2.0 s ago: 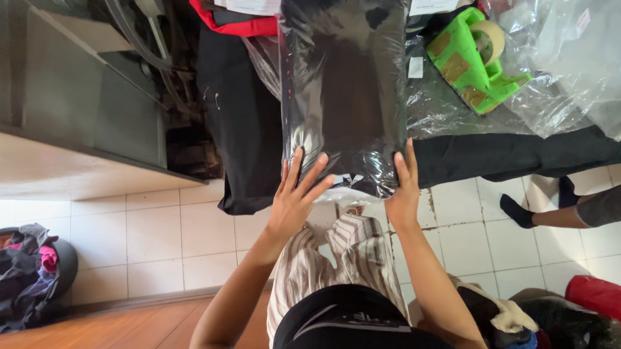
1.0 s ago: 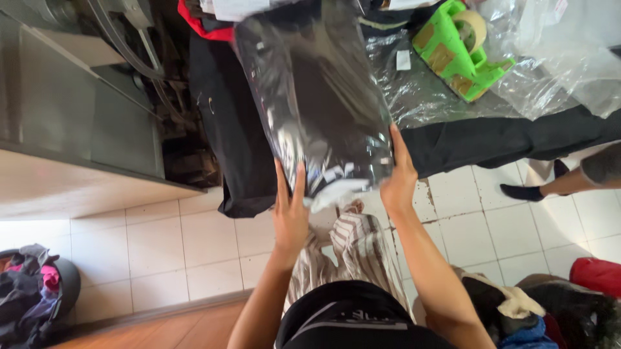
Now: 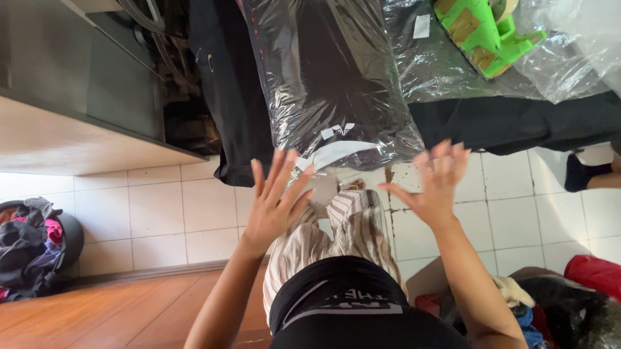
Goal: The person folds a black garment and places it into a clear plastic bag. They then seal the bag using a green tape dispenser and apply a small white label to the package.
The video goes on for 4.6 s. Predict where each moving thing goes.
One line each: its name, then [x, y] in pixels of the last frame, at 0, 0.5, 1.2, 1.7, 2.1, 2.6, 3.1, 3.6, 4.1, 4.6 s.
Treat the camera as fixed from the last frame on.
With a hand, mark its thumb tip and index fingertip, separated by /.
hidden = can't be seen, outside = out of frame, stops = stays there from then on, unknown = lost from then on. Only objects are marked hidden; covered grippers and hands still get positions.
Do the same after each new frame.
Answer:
strip of clear tape: hidden hidden hidden hidden hidden hidden [536, 62] [535, 81] [530, 82] [528, 92]
left hand: [314, 188]/[309, 162] [335, 140]/[371, 124] [339, 172]/[348, 148] [429, 143]/[440, 115] [524, 120]/[520, 83] [523, 76]/[518, 58] [513, 76]/[516, 57] [513, 76]/[516, 58] [515, 75]/[517, 58] [518, 74]/[518, 59]
right hand: [381, 183]/[422, 152] [361, 174]/[350, 149] [362, 153]/[359, 149] [441, 123]/[440, 115] [560, 42]/[565, 31] [534, 49]/[534, 53] [552, 66]/[549, 76] [549, 77]/[548, 96] [536, 71]/[546, 95] [538, 86]/[541, 110]

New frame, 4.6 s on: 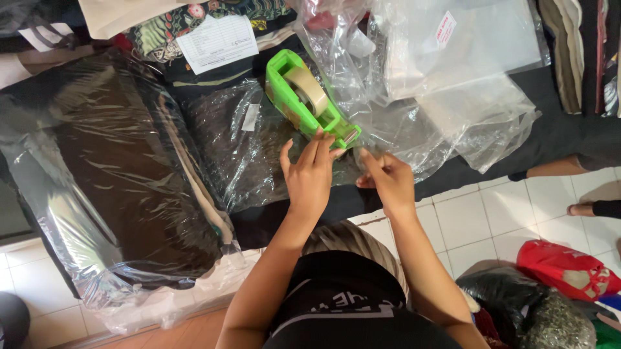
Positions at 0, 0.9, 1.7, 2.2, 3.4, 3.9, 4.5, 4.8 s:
black garment in clear plastic bag: [112, 176] [112, 176] [112, 176] [112, 176] [136, 189] [139, 184] [134, 186] [133, 183]
strip of clear tape: [359, 158] [342, 192] [208, 287] [231, 285] hidden hidden [183, 307] [183, 289]
left hand: [337, 148]/[330, 135] [335, 219]/[329, 213] [166, 312]/[188, 290] [124, 342]/[119, 334] [156, 276]/[166, 268] [158, 273]/[168, 266] [177, 289]/[167, 267] [167, 280]/[171, 267]
right hand: [367, 151]/[375, 174] [365, 164]/[336, 186] [248, 265]/[241, 263] [222, 313]/[248, 290] [217, 281]/[202, 323] [216, 263]/[187, 308] [203, 268]/[168, 317] [196, 261]/[165, 308]

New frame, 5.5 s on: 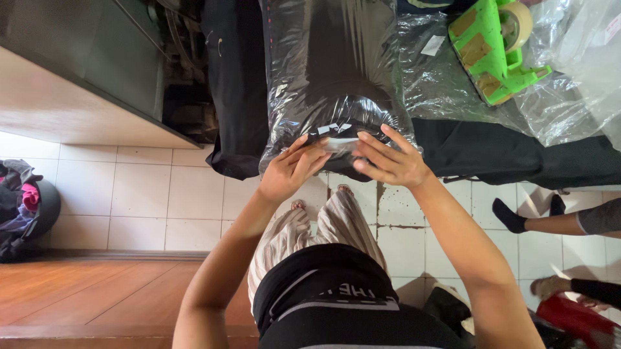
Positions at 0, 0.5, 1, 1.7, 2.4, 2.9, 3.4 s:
strip of clear tape: hidden hidden hidden [362, 152] [352, 157] [359, 168] [368, 155]
left hand: [325, 157]/[320, 152] [321, 154]/[325, 146] [328, 146]/[320, 142] [332, 147]/[326, 142] [331, 145]/[323, 138] [333, 147]/[328, 142] [333, 150]/[330, 144]
right hand: [356, 152]/[356, 159] [355, 140]/[376, 150] [361, 138]/[356, 160] [368, 139]/[364, 157] [365, 173]/[365, 154] [364, 152]/[365, 167] [373, 143]/[362, 161]

